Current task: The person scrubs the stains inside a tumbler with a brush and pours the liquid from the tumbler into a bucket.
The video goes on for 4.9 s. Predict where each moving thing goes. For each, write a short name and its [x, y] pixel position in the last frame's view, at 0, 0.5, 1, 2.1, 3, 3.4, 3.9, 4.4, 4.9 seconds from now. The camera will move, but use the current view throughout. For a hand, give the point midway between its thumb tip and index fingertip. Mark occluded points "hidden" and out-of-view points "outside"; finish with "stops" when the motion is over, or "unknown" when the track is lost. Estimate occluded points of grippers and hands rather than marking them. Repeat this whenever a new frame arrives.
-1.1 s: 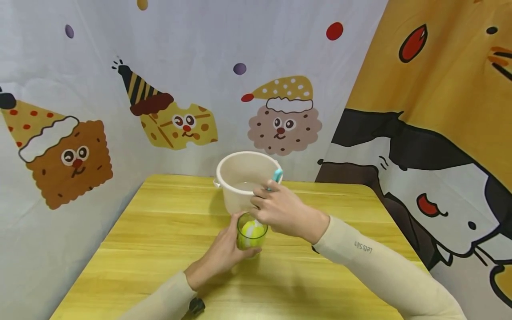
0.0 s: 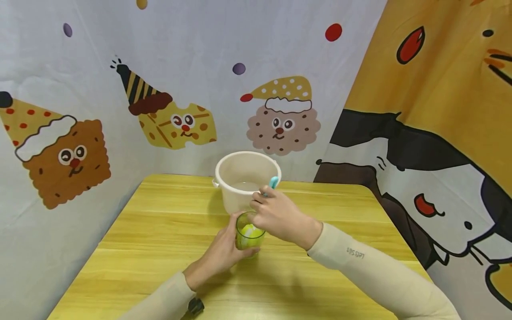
yellow sponge brush with teal handle: [259, 211] [259, 213] [261, 212] [264, 212] [266, 209] [265, 208] [262, 205] [261, 201] [265, 203]
right hand: [259, 217] [260, 216] [261, 210] [267, 208] [265, 213] [267, 207] [264, 202] [261, 198] [266, 207]

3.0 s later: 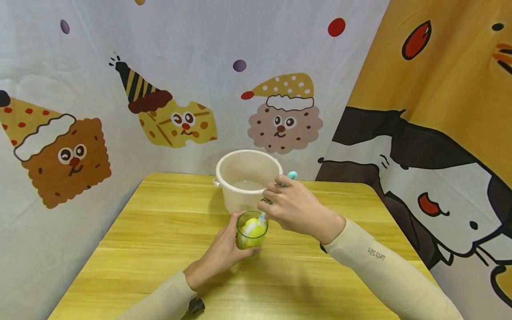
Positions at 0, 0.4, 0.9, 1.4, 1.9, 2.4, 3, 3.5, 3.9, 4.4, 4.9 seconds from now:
right hand: [267, 213] [268, 207] [265, 202] [262, 198] [267, 207] [265, 211] [264, 206] [262, 203] [261, 201] [264, 201] [267, 205]

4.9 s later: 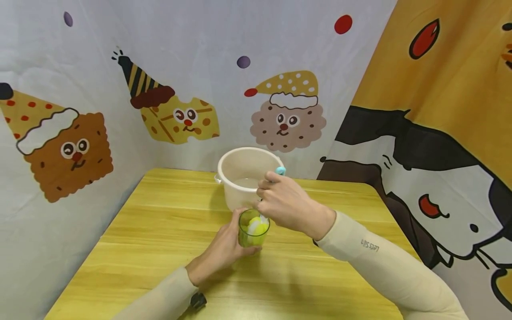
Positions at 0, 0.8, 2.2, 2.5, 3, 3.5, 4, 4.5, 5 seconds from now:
right hand: [269, 204] [267, 216] [266, 204] [269, 201] [275, 202] [278, 205] [273, 216] [270, 218] [264, 214]

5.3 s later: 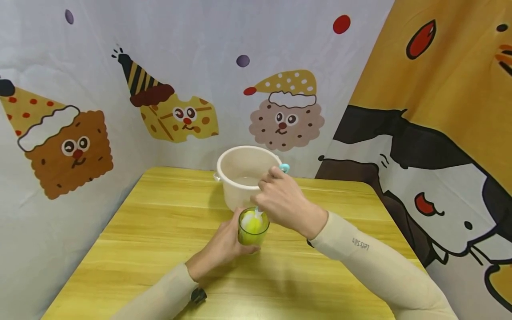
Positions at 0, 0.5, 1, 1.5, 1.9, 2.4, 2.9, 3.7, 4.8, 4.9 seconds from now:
yellow sponge brush with teal handle: [263, 202] [269, 203] [280, 207] [288, 203] [298, 203] [301, 207] [308, 210] [299, 205] [321, 213] [321, 212]
right hand: [263, 204] [270, 204] [273, 204] [281, 201] [292, 200] [297, 204] [303, 206] [304, 213] [320, 215] [321, 215]

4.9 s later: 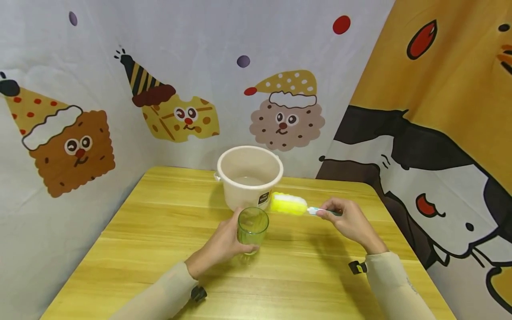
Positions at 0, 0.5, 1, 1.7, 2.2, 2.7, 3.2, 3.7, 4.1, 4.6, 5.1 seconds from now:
yellow sponge brush with teal handle: [314, 211] [318, 212] [320, 214] [322, 217] [323, 220] [362, 246] stops
right hand: [320, 215] [325, 217] [328, 219] [331, 221] [330, 223] [329, 211] [309, 187] [286, 169] [275, 164] stops

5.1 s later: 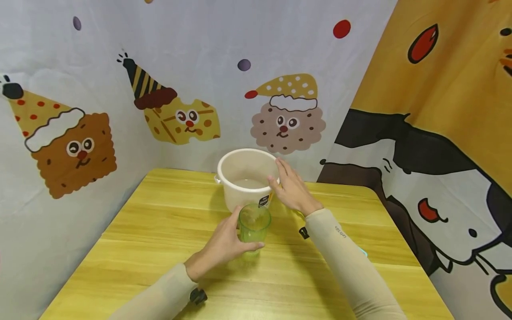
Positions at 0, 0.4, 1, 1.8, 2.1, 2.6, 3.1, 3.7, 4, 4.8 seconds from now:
green translucent tumbler: [254, 227] [249, 210] [241, 188] [232, 172] [231, 169] [232, 165] [233, 163] stops
left hand: [259, 225] [253, 205] [246, 187] [238, 172] [236, 168] [235, 165] stops

